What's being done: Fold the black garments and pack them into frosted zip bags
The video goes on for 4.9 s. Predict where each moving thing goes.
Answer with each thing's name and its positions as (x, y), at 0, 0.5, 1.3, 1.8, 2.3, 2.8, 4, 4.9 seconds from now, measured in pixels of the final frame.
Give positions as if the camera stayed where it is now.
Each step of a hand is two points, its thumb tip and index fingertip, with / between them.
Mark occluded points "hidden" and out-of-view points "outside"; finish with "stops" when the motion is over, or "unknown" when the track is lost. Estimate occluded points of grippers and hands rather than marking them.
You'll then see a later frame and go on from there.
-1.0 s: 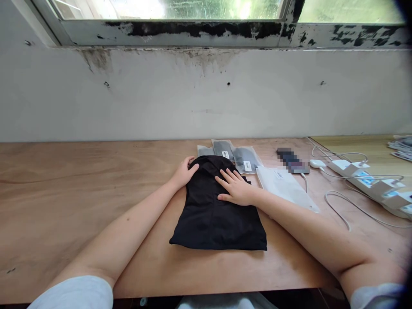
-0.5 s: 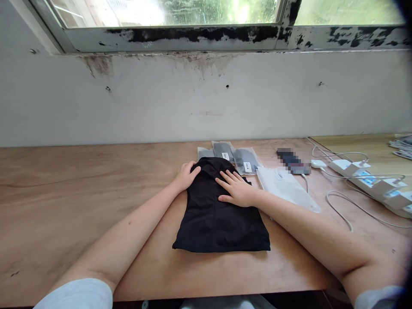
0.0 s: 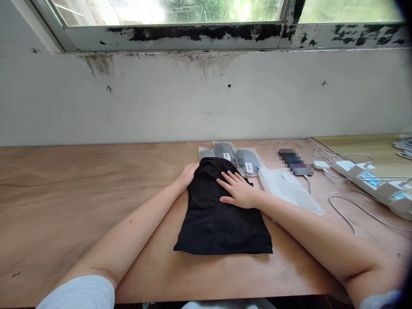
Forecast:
frosted zip bag: (206, 154) (195, 153) (186, 154) (181, 149) (223, 168) (223, 170) (220, 170) (205, 169)
left hand: (199, 162)/(203, 165) (179, 153)/(187, 153) (191, 167)/(190, 157) (167, 151)/(171, 148) (213, 192)/(223, 182) (213, 193)/(222, 186) (212, 196)/(220, 190) (180, 167)/(186, 169)

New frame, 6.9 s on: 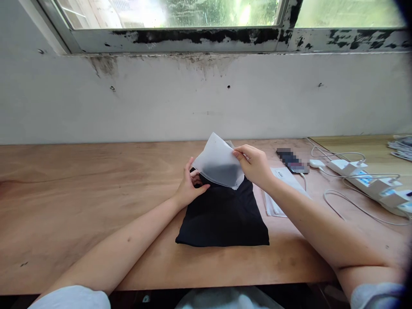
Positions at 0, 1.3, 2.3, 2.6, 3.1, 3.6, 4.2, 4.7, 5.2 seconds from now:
frosted zip bag: (219, 163) (282, 193) (286, 191) stops
black garment: (216, 176) (212, 181) (214, 173) (213, 170) (213, 167) (214, 168) (218, 206) stops
left hand: (210, 186)/(193, 159) (203, 185)/(207, 177) (206, 171)/(200, 154) (204, 168)/(195, 159) (211, 177)/(211, 168) (181, 149)/(186, 144) (202, 172)/(199, 156) (223, 214)/(220, 187) (227, 211)/(229, 190)
right hand: (236, 153)/(232, 157) (261, 185)/(261, 171) unknown

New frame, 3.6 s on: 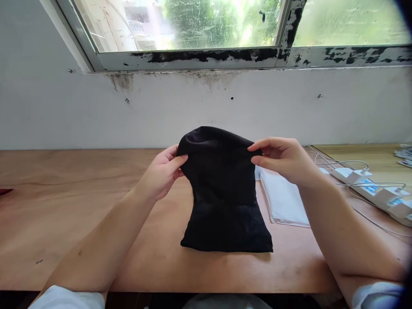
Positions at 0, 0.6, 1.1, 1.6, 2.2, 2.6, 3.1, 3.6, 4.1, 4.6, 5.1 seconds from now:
frosted zip bag: (227, 156) (227, 156) (227, 156) (227, 156) (227, 156) (227, 156) (225, 145) (217, 173) (220, 177) (222, 178) (214, 178)
black garment: (220, 170) (222, 209) (223, 209) (222, 207) (226, 214) stops
left hand: (189, 154)/(193, 150) (206, 176)/(203, 162) (226, 218)/(223, 192) (230, 216)/(232, 195) unknown
right hand: (252, 160)/(249, 152) (250, 177)/(246, 171) (237, 171)/(240, 172) (238, 174)/(235, 171) (236, 174)/(234, 169) (236, 174)/(233, 169) (232, 154)/(229, 145) (228, 195)/(217, 189) (225, 201)/(220, 199) (228, 190)/(225, 191) (231, 184)/(229, 185)

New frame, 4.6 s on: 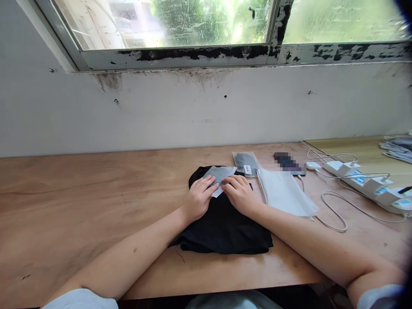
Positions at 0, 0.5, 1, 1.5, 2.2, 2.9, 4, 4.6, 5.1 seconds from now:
frosted zip bag: (218, 178) (211, 178) (210, 178) (212, 177) (221, 181) (223, 196) (222, 171) (266, 164) (284, 190)
black garment: hidden hidden hidden hidden hidden hidden (221, 179) (220, 194) (218, 193)
left hand: (212, 193)/(221, 185) (197, 184)/(205, 179) (196, 184)/(198, 174) (193, 181)/(198, 182) (210, 198)/(210, 199) (222, 227)/(228, 223) (209, 186)/(198, 167) (207, 187)/(210, 179) (199, 182)/(205, 185)
right hand: (225, 189)/(223, 190) (228, 183)/(226, 184) (230, 183)/(228, 184) (232, 181)/(231, 181) (235, 165)/(236, 166) (216, 179)/(214, 179) (241, 157)/(242, 161) (283, 150)/(286, 150) (294, 182)/(294, 176)

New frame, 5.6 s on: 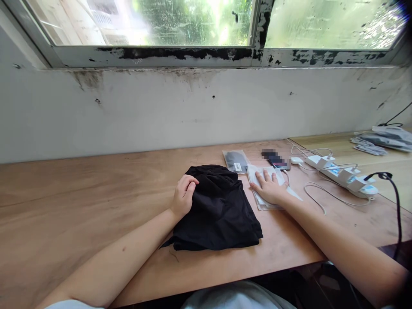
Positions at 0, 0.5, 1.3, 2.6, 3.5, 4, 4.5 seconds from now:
black garment: (211, 191) (210, 193) (209, 187) (208, 174) (199, 152) (214, 206) (217, 206)
left hand: (193, 182)/(198, 185) (192, 180)/(198, 186) (201, 191)/(201, 190) (202, 177)/(209, 161) (154, 137)/(154, 119) (191, 175)/(192, 171) (223, 206)/(216, 178)
right hand: (251, 182)/(256, 173) (248, 185)/(255, 169) (226, 180)/(218, 181) (211, 176)/(205, 159) (251, 147)/(250, 128) (240, 169)/(236, 164) unknown

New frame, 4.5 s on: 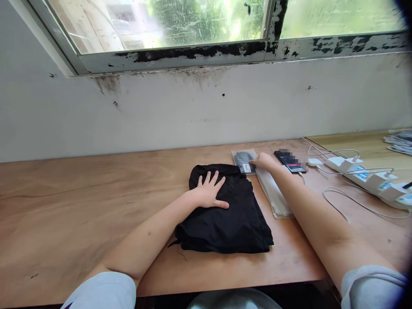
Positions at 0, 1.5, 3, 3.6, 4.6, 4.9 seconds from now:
frosted zip bag: hidden (223, 164) (211, 165) (203, 165) (206, 170) (207, 170)
black garment: (225, 209) (218, 198) stops
left hand: (231, 208)/(225, 178) (217, 180)/(221, 168) (197, 165)/(200, 167) (182, 164)/(185, 163) (188, 171)/(186, 164) (187, 170)/(186, 165)

